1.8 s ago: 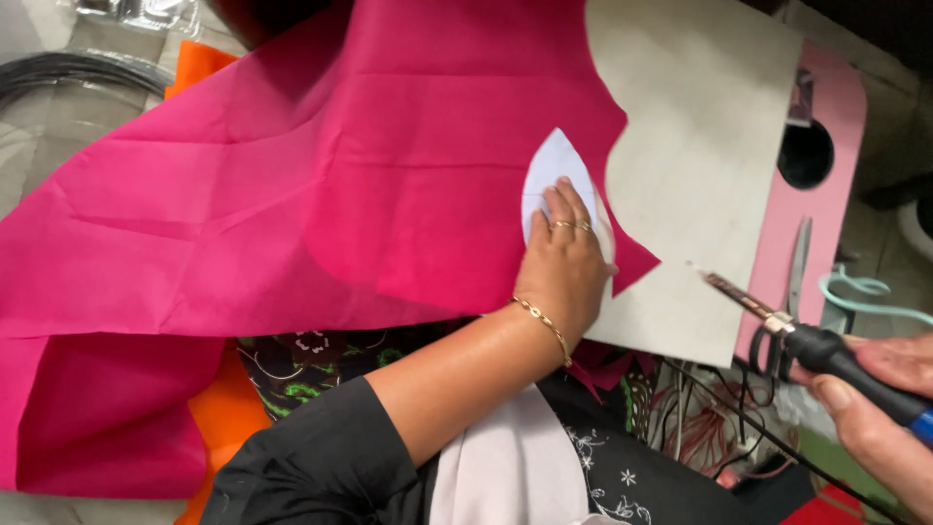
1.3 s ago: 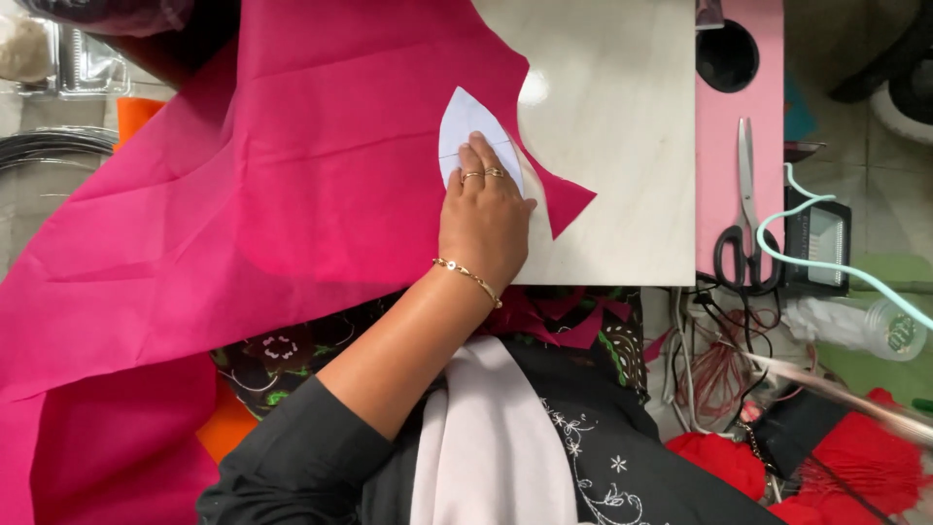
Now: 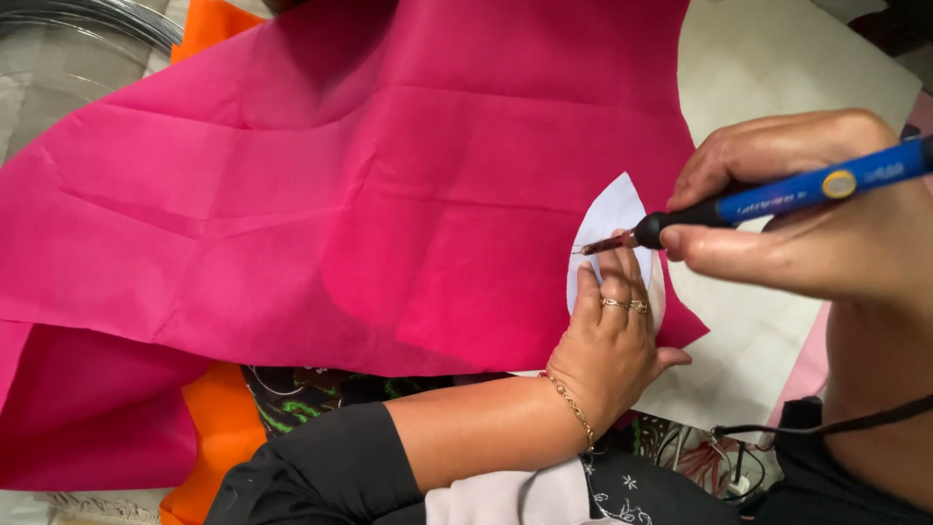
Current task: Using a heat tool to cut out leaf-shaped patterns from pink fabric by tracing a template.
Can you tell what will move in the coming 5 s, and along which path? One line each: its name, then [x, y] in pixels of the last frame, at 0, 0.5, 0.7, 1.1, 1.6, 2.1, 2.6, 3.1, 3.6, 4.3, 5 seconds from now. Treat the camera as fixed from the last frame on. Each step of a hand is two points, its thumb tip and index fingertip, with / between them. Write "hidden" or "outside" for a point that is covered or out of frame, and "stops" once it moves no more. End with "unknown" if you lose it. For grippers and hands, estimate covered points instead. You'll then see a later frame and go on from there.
blue and black soldering iron: [765, 200] [743, 205] [740, 206] [728, 208] [731, 215] [737, 206] [749, 192] [754, 181] [758, 176] [767, 162] [775, 156]
left hand: [693, 355]/[633, 254] [690, 353]/[631, 258] [689, 354]/[634, 258] [687, 355]/[637, 260] [688, 355]/[635, 262] [688, 352]/[636, 257] [689, 345]/[627, 253] [688, 344]/[623, 261] [691, 341]/[629, 258] [683, 342]/[626, 263] [683, 334]/[619, 266]
right hand: [652, 232]/[680, 229] [634, 233]/[662, 228] [633, 234]/[660, 231] [634, 237]/[652, 232] [629, 239]/[653, 235] [640, 229]/[658, 224] [652, 220]/[673, 212] [663, 209]/[686, 204] [668, 205]/[691, 200] [680, 191]/[697, 187] [689, 183]/[707, 178]

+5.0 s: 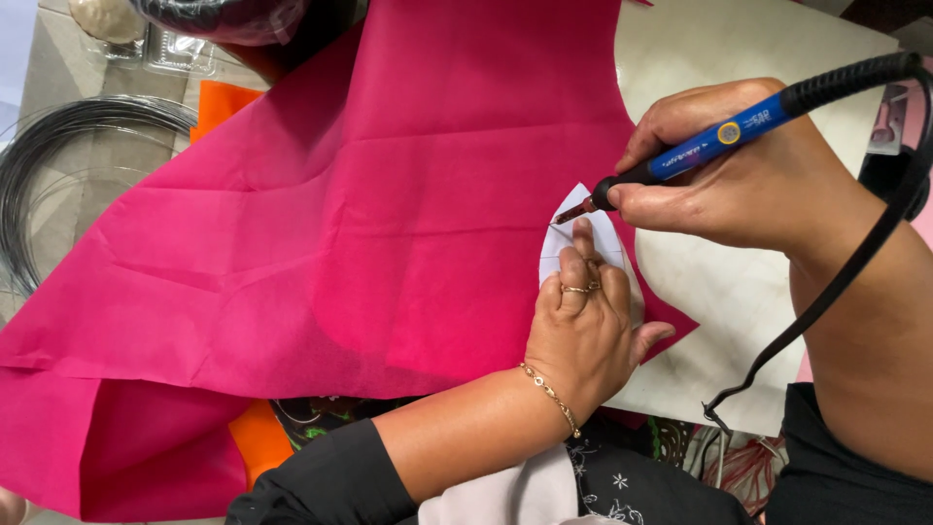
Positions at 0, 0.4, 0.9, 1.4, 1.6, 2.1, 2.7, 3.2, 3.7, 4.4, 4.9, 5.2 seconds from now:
blue and black soldering iron: [688, 155] [693, 152] [700, 143] [707, 140] [712, 137] [721, 133] [725, 131] [730, 124] [734, 119] [741, 111] [748, 108] [906, 179]
left hand: [669, 330]/[592, 271] [674, 326]/[591, 264] [673, 326]/[593, 263] [674, 325]/[596, 230] [674, 324]/[597, 229] [676, 322]/[598, 228] [678, 317]/[595, 219] [681, 310]/[594, 212] [679, 312]/[594, 210] [679, 310]/[595, 212] [657, 295]/[594, 213] [605, 272]/[594, 213]
right hand: [616, 190]/[630, 183] [615, 189]/[634, 181] [618, 179]/[641, 172] [623, 177]/[643, 170] [627, 172]/[648, 165] [634, 166]/[657, 162] [637, 160]/[658, 159] [641, 156]/[661, 155] [642, 155]/[663, 148] [650, 147]/[668, 139] [655, 145]/[674, 135] [768, 161]/[805, 140]

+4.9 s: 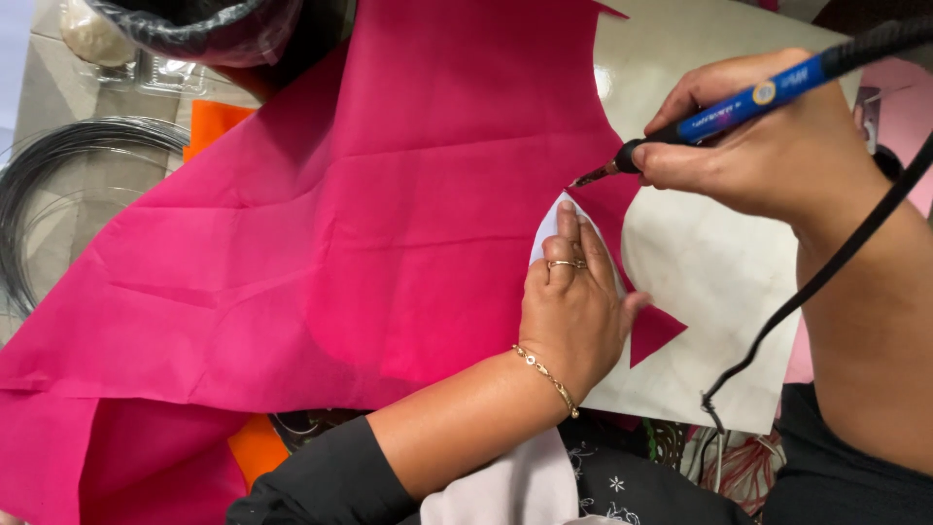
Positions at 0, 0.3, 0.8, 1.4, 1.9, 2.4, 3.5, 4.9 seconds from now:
blue and black soldering iron: [720, 117] [869, 182] [902, 445] [625, 442] [616, 428] [616, 426] [631, 412] [638, 440]
left hand: [646, 297]/[581, 219] [594, 277]/[581, 219] [542, 218]/[558, 239] [557, 208]/[564, 235] [567, 212]/[575, 232] [568, 216]/[576, 233] [565, 222]/[571, 237] [558, 228]/[568, 243]
right hand: [634, 154]/[651, 144] [739, 167]/[773, 147] [784, 394]/[824, 389] [585, 374]/[599, 393] [577, 365]/[587, 380] [571, 366]/[586, 384] [578, 367]/[590, 372] [577, 399]/[597, 405]

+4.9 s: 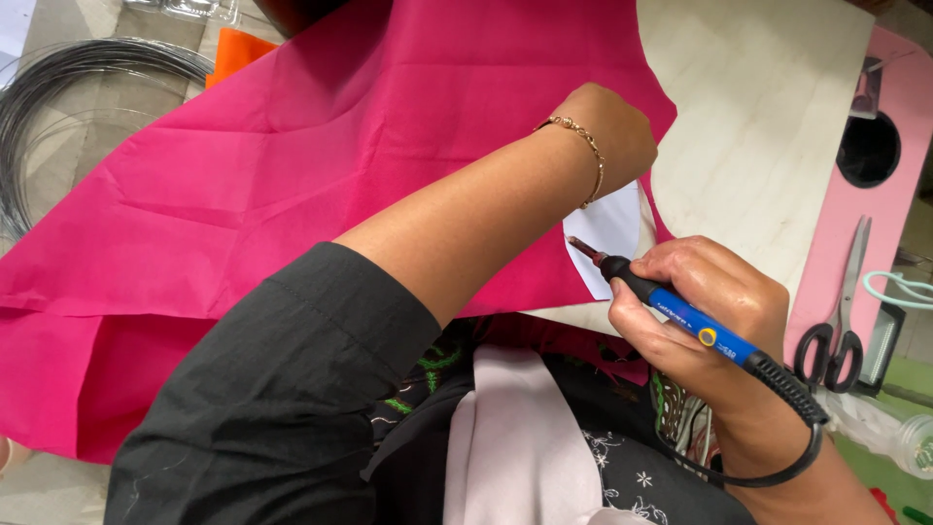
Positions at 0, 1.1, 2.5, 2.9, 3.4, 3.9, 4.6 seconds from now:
blue and black soldering iron: [678, 309] [695, 324] [715, 346] [718, 348] [724, 355] [728, 362] [731, 370]
left hand: [585, 158]/[593, 175] [593, 195]/[593, 191] [593, 204]/[586, 204] [592, 203]/[583, 202] [593, 200]/[578, 207] stops
right hand: [619, 278]/[639, 280] [631, 290]/[649, 289] [647, 312]/[664, 309] [646, 319]/[665, 314] [656, 323]/[670, 320] [663, 326]/[674, 326] [663, 337]/[678, 331]

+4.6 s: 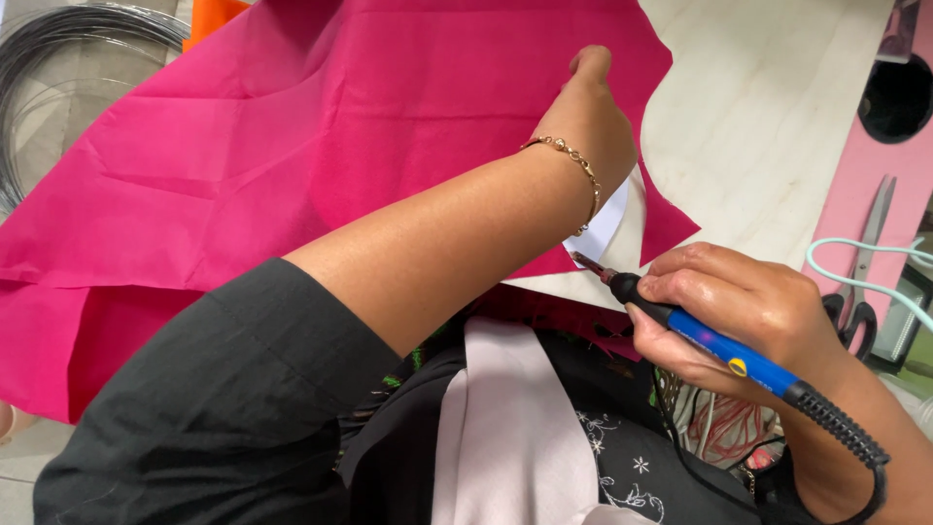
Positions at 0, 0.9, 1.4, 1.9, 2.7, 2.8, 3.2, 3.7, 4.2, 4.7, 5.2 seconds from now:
blue and black soldering iron: [706, 338] [709, 345] [712, 349] [717, 358] [726, 371] [742, 390] [771, 398] [923, 188] [894, 102] outside outside
white leaf-shaped paper template: [608, 214] [608, 214] [608, 214] [608, 214] [608, 214] [608, 214] [608, 214] [608, 214] [608, 214] [608, 214] [569, 168]
left hand: [576, 166]/[555, 173] [577, 173]/[551, 169] [576, 167]/[550, 170] [574, 168]/[549, 173] [575, 173]/[547, 173] [576, 171]/[548, 170] [588, 215]/[587, 97] [546, 231]/[533, 137] [544, 232]/[542, 147] [550, 235]/[541, 148] [515, 208]/[516, 138]
right hand: [634, 303]/[649, 296] [640, 306]/[654, 306] [643, 307]/[656, 311] [641, 324]/[659, 318] [650, 334]/[671, 330] [663, 350]/[684, 337] [718, 321]/[743, 314] outside outside/[911, 43] outside [536, 241]/[532, 175]

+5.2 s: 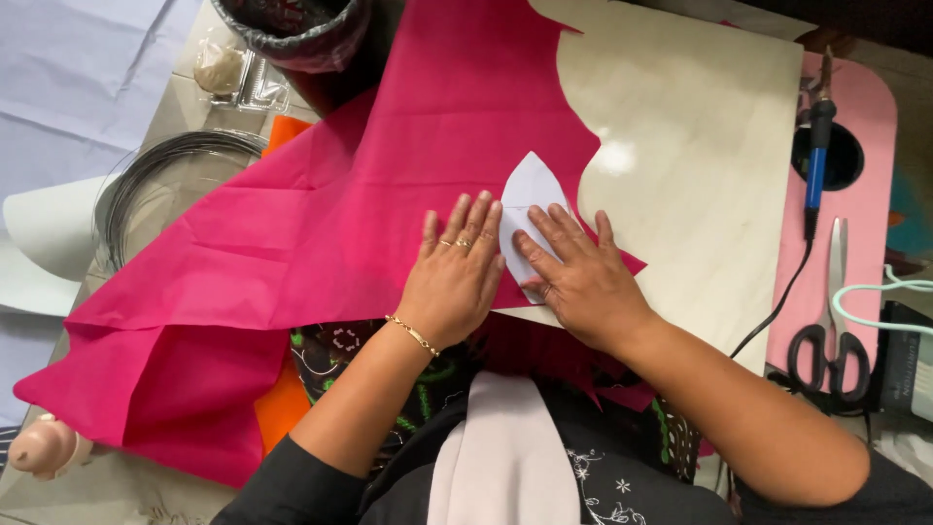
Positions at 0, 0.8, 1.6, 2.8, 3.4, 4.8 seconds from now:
white leaf-shaped paper template: [536, 222] [542, 253] [682, 198] [622, 212] [640, 212] [716, 286]
large pink fabric sheet: [350, 226] [350, 226] [350, 226] [350, 226] [350, 226] [366, 241]
pink leaf-shaped fabric cutout: hidden hidden [680, 185] [678, 158] outside hidden
left hand: [502, 259]/[500, 206] [496, 206]/[502, 157] [554, 234]/[568, 170] [557, 203]/[541, 209] [558, 210]/[556, 212] [513, 224]/[522, 200]
right hand: [520, 284]/[514, 232] [525, 346]/[528, 272] [692, 188]/[768, 157] [763, 142]/[779, 142] outside [740, 271]/[770, 235]

